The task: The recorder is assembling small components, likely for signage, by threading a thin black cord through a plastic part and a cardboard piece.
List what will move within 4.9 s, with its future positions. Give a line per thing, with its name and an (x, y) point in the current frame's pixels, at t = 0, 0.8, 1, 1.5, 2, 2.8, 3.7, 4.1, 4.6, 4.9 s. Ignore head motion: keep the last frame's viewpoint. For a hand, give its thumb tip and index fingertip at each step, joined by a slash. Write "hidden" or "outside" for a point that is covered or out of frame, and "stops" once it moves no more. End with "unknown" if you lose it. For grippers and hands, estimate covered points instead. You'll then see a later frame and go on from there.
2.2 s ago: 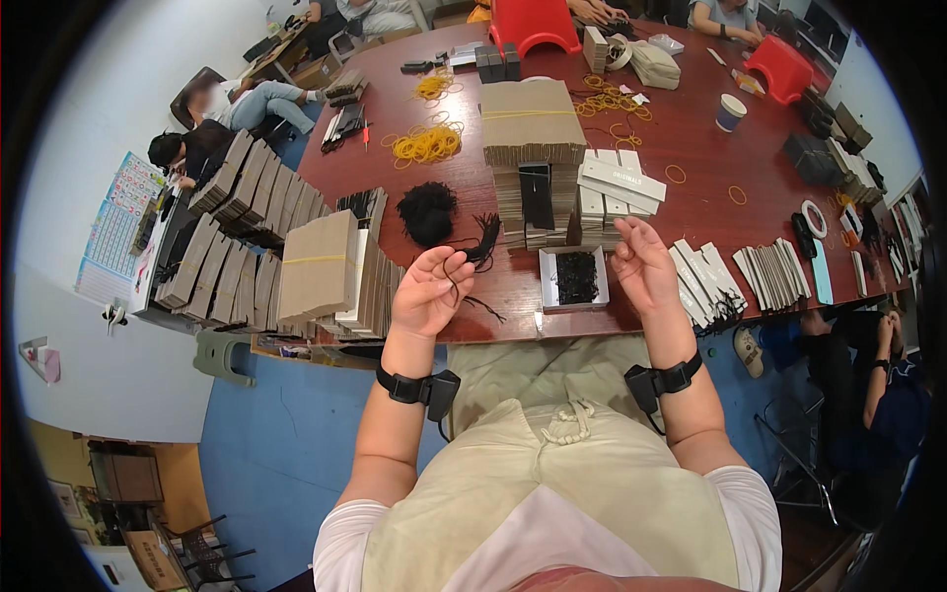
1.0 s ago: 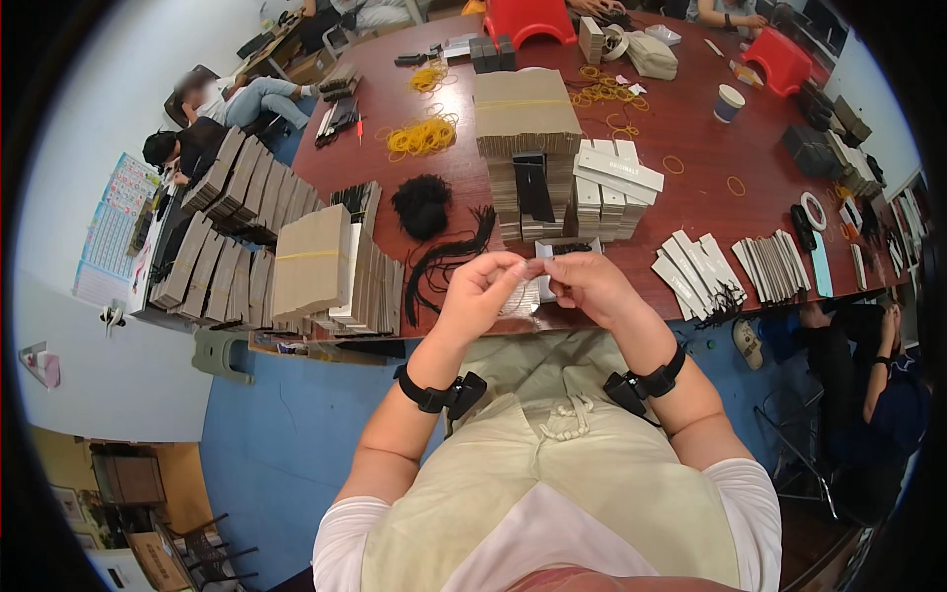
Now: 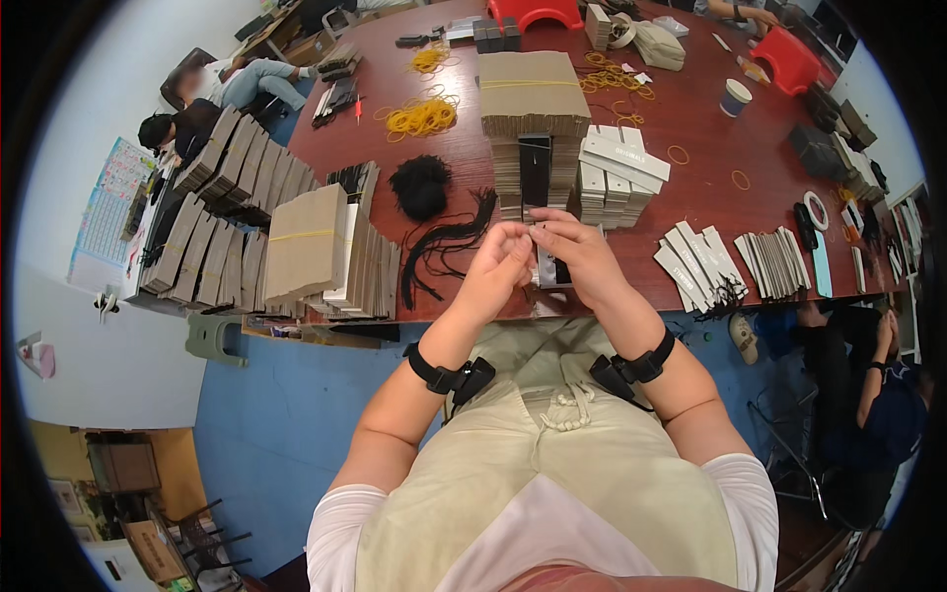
thin black cord: (530, 234) (522, 251) (532, 254) (536, 254) (534, 251) (530, 277) (539, 262) (538, 258) stops
small black fastener: hidden hidden (548, 243) (539, 253) (534, 249) hidden (536, 262) (534, 261) stops
left hand: (520, 243)/(530, 235) (518, 253)/(522, 255) (524, 254)/(526, 255) (528, 259)/(530, 259) (526, 256)/(530, 257) (526, 275)/(524, 271) (526, 263)/(527, 252) (526, 269)/(529, 263) (532, 271)/(528, 265) (521, 254)/(519, 254)
right hand: (539, 236)/(527, 233) (569, 245)/(564, 238) (560, 242)/(556, 237) (552, 242)/(542, 243) (543, 247)/(534, 239) (531, 289)/(532, 281) (545, 254)/(555, 253) (545, 259)/(559, 254) (545, 261)/(554, 259) (543, 259)/(551, 260)

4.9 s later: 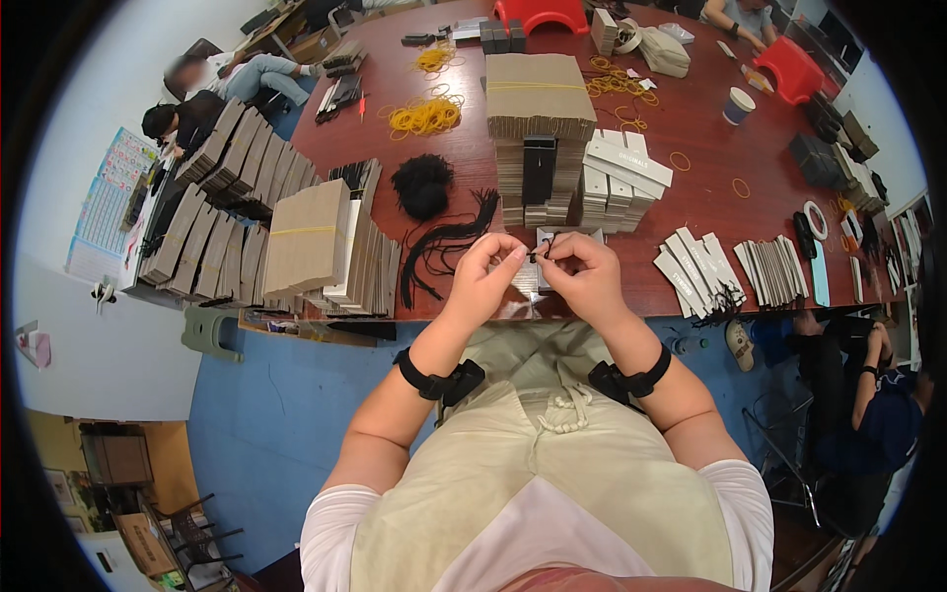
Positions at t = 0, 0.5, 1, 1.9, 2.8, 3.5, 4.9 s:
white cardboard tag: (630, 163) (630, 163) (630, 163) (630, 163) (561, 176) (543, 178) (518, 208)
thin black cord: (540, 253) (532, 259) (531, 264) (539, 268) (534, 254) (532, 176) (529, 181)
left hand: (521, 256)/(520, 256) (520, 252)/(524, 257) (520, 258)/(523, 264) (513, 260)/(510, 275) (524, 246)/(532, 262) (521, 188)/(527, 203) (515, 238)/(524, 251)
right hand: (544, 261)/(551, 262) (555, 245)/(554, 231) (540, 266)/(542, 264) (563, 268)/(559, 259) (571, 196)/(579, 188) (541, 197)/(557, 184) (532, 178)/(532, 183)

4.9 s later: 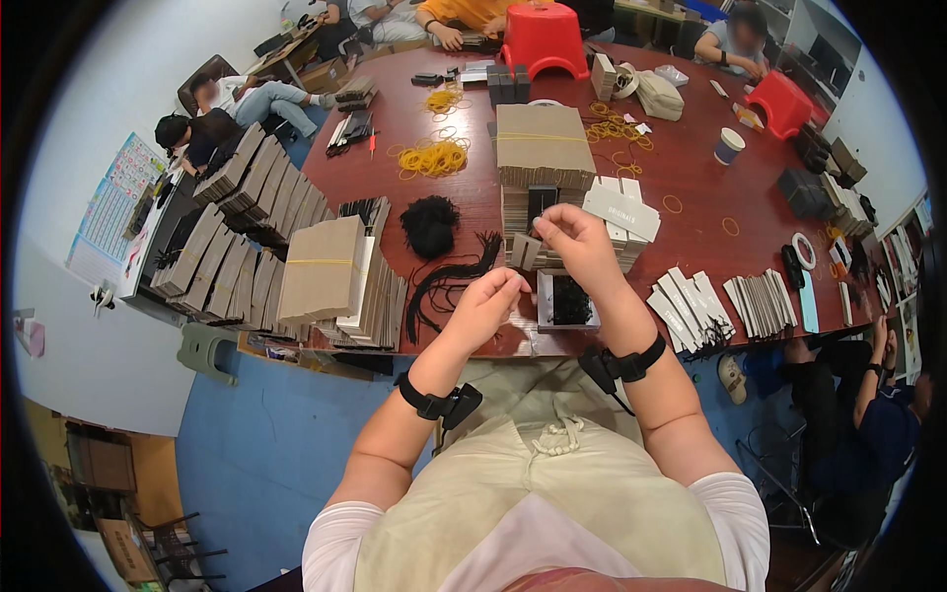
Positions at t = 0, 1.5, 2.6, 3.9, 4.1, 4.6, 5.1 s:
white cardboard tag: (522, 252) (527, 303) (550, 324) (667, 317) stops
thin black cord: (534, 228) (524, 271) (534, 310) (702, 344) stops
left hand: (517, 279)/(526, 291) (524, 317)/(525, 275) (536, 333)/(536, 300) (503, 313)/(498, 306) (502, 307)/(498, 303) (501, 306)/(498, 304) (490, 284)/(508, 306)
right hand: (535, 223)/(535, 228) (528, 271)/(520, 266) (536, 294)/(551, 314) (542, 318)/(538, 314) (516, 306)/(513, 301) (518, 300)/(514, 295) (502, 329)/(498, 326)

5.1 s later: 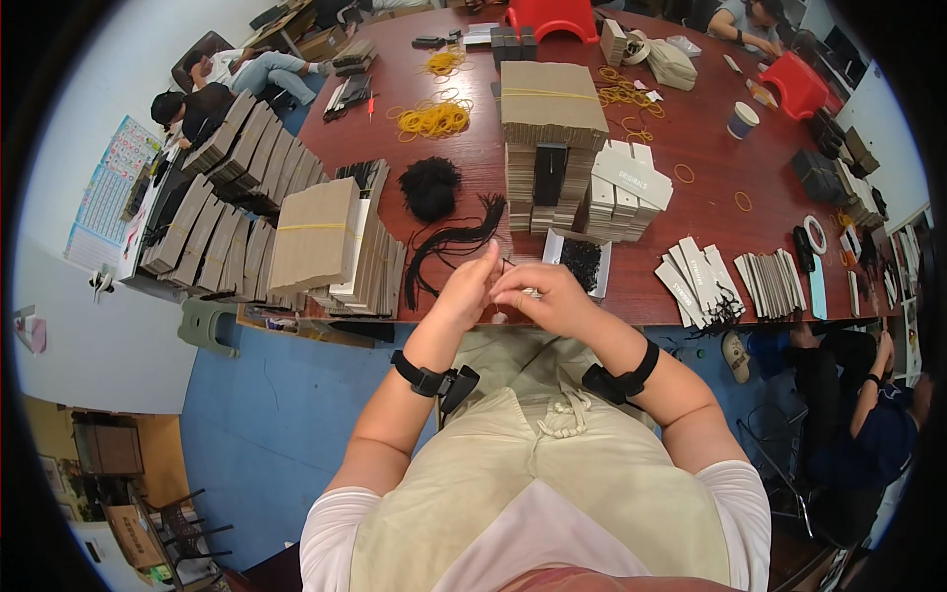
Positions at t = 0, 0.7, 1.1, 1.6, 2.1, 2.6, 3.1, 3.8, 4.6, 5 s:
thin black cord: (506, 263) (491, 284) (523, 261) (527, 260) (529, 259) (532, 256) (538, 257) (535, 256) (542, 257) (548, 270)
small black fastener: hidden hidden hidden hidden hidden (557, 239) (542, 255) stops
left hand: (494, 247)/(512, 271) (483, 258)/(493, 259) (516, 266)/(510, 218) (516, 243)/(525, 220) (525, 262)/(525, 263) (527, 258)/(525, 258) (534, 263)/(534, 262) (528, 257)/(529, 258) (537, 265)/(540, 264) (540, 269)/(543, 271)
right hand: (505, 296)/(502, 293) (651, 322)/(648, 324) (541, 265)/(532, 256) (535, 255)/(527, 249) (556, 279)/(554, 274) (566, 247)/(562, 241) (563, 244)/(554, 245) (548, 251)/(538, 237) (547, 261)/(540, 251) (555, 261)/(551, 258)

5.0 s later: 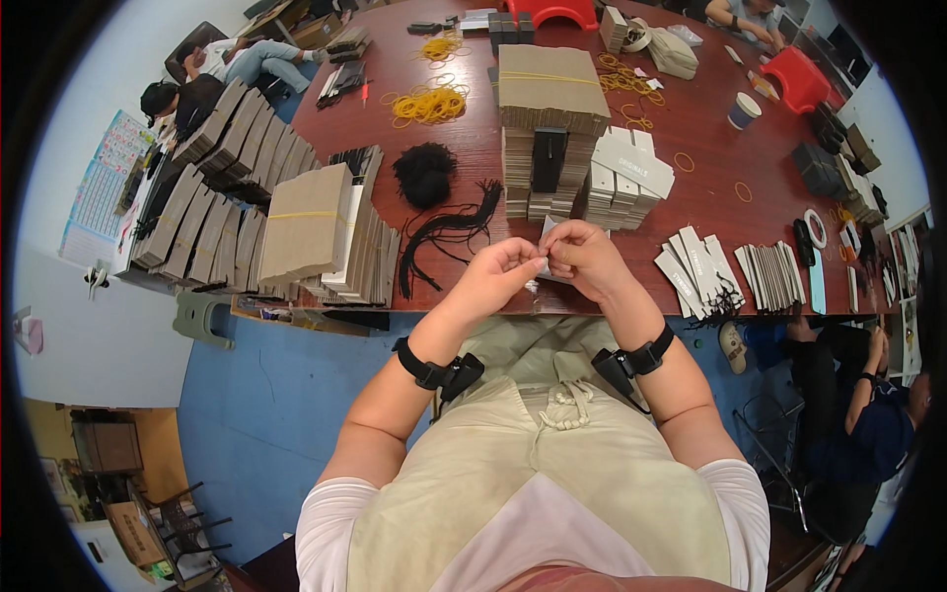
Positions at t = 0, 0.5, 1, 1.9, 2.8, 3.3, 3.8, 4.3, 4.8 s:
left hand: (537, 257)/(540, 258) (539, 240)/(534, 227) (528, 246)/(526, 245) (527, 257)/(530, 250) (523, 248)/(532, 249) (521, 256)/(523, 254) (519, 262)/(522, 259) (531, 267)/(525, 274) (550, 260)/(551, 258)
right hand: (553, 249)/(549, 245) (535, 266)/(537, 259) (546, 242)/(550, 241) (544, 251)/(554, 248) (548, 253)/(556, 252) (549, 249)/(544, 230) (544, 260)/(543, 259) (550, 264)/(546, 260) (564, 259)/(559, 251)

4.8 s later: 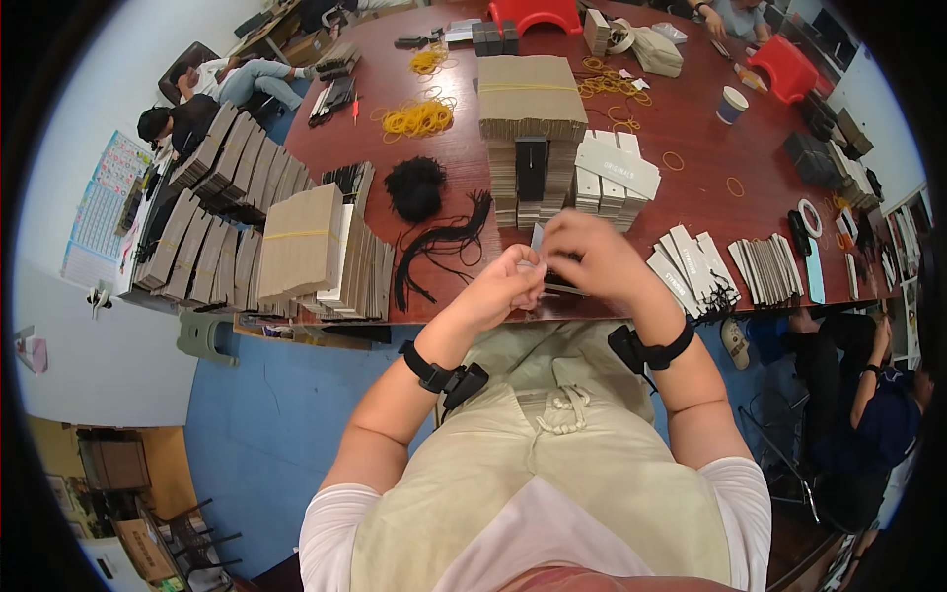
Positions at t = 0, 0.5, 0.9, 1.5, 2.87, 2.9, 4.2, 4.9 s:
white cardboard tag: (618, 167) (609, 163) (617, 152) (539, 180) (511, 221) (510, 221) (494, 277) (545, 290)
thin black cord: (540, 262) (535, 268) (512, 255) (533, 175) (523, 191) (520, 189) (517, 237) (518, 264)
left hand: (539, 268)/(540, 267) (525, 261)/(532, 265) (501, 254)/(503, 242) (522, 186)/(511, 177) (503, 230)/(517, 239) (505, 232)/(518, 240) (495, 249)/(489, 214) (515, 292)/(513, 257)
right hand: (552, 267)/(546, 260) (620, 182)/(628, 169) (633, 172)/(637, 158) (550, 203)/(556, 199) (530, 195)/(530, 192) (529, 181)/(526, 184) (520, 239)/(511, 234) (539, 240)/(530, 238)

